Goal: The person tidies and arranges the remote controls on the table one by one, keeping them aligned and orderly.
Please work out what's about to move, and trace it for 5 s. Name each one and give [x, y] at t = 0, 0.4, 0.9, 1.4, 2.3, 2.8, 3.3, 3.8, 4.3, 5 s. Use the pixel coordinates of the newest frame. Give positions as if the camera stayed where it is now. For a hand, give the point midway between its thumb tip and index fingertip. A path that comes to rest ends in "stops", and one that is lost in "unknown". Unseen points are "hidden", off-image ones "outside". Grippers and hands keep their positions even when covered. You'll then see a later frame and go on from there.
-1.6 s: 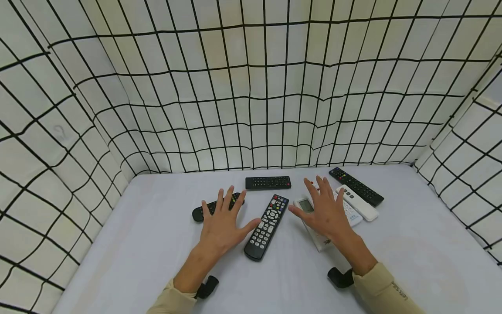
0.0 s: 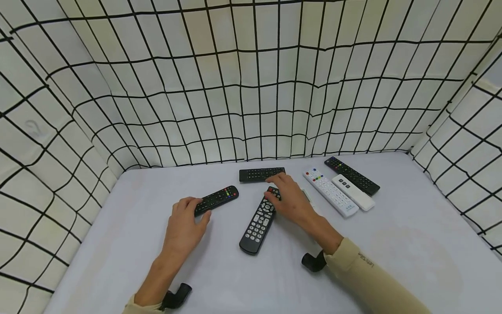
left hand: [196, 206] [190, 208] [190, 209] [188, 208] [186, 211] [186, 210] [186, 210] [187, 214] [191, 216] [195, 223]
right hand: [256, 187] [252, 186] [248, 186] [243, 187] [232, 187] [229, 189] [227, 189] [225, 189] [224, 187] [218, 190]

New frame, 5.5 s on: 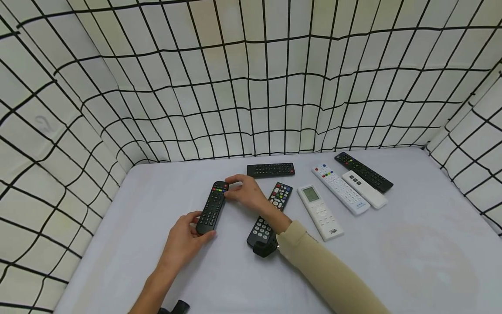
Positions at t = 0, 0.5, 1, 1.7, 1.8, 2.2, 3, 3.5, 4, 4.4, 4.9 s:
small rounded black remote: [213, 208] [206, 210] [200, 211] [193, 212] stops
left hand: [199, 222] [194, 224] [189, 225] [182, 226] [181, 226] [181, 226] [181, 225] [181, 217] [208, 219] [220, 221] [230, 222]
right hand: [216, 188] [207, 189] [201, 190] [194, 192] [194, 192] [194, 192] [195, 191] [204, 189] [223, 180] [240, 175] [258, 174]

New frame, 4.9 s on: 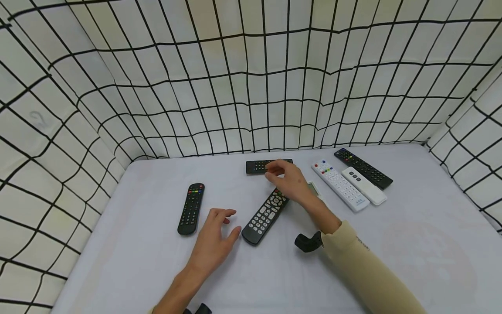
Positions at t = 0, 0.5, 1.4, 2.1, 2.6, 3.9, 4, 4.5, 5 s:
large black remote with white buttons: [268, 213] [268, 213] [268, 213] [266, 212] [266, 210] [263, 206] [262, 206] [257, 204] [252, 203]
left hand: [229, 219] [235, 220] [243, 225] [244, 231] [243, 229] [245, 230] [244, 229] [242, 227] [239, 226]
right hand: [257, 171] [270, 172] [279, 174] [276, 179] [276, 178] [269, 178] [267, 177] [261, 175] [256, 174]

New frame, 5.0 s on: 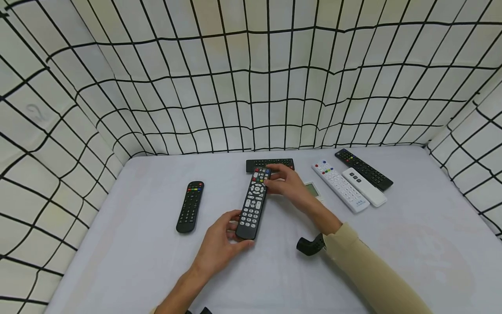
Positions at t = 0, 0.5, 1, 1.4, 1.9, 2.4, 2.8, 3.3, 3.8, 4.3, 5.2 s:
large black remote with white buttons: [253, 203] [249, 202] [243, 200] [237, 200] [233, 200] [226, 200] [222, 201] stops
left hand: [239, 225] [234, 226] [230, 225] [226, 225] [221, 223] [215, 222] [209, 224] [208, 225] [206, 226] [205, 225] [207, 220]
right hand: [256, 173] [250, 173] [243, 172] [237, 175] [232, 174] [226, 175] [223, 177] [222, 178] [221, 179] [221, 182] [229, 182]

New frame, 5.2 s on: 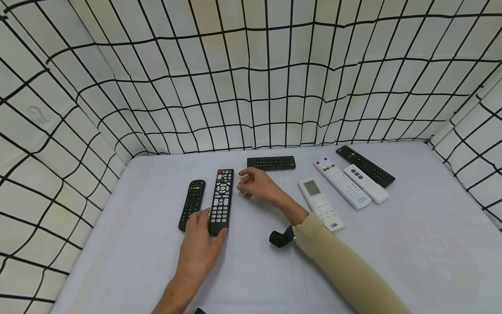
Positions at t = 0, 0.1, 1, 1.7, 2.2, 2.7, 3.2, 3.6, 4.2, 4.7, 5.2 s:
slim rectangular black remote: [271, 163] [271, 163] [271, 163] [271, 163] [271, 163] [271, 163] [271, 163] [273, 164] [275, 166] [278, 167] [279, 172]
left hand: [209, 218] [211, 215] [242, 205] [246, 187] [247, 178] [248, 174] [249, 171] [249, 169] [248, 173] [249, 177] [257, 182]
right hand: [230, 181] [233, 179] [267, 163] [282, 161] [286, 159] [287, 160] [286, 160] stops

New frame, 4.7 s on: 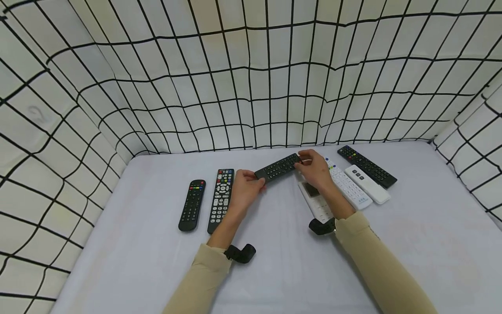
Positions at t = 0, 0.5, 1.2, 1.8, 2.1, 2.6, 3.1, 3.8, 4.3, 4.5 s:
slim rectangular black remote: [278, 167] [279, 172] [278, 180] [274, 186] [272, 189] [268, 191] [263, 193] [256, 196] [251, 197] [250, 198]
left hand: [250, 177] [257, 182] [263, 193] [263, 202] [261, 205] [257, 206] [251, 209] [245, 210] [240, 212] [239, 212]
right hand: [288, 158] [286, 156] [278, 161] [272, 164] [268, 166] [265, 169] [259, 171] [252, 173] [247, 175] [246, 176]

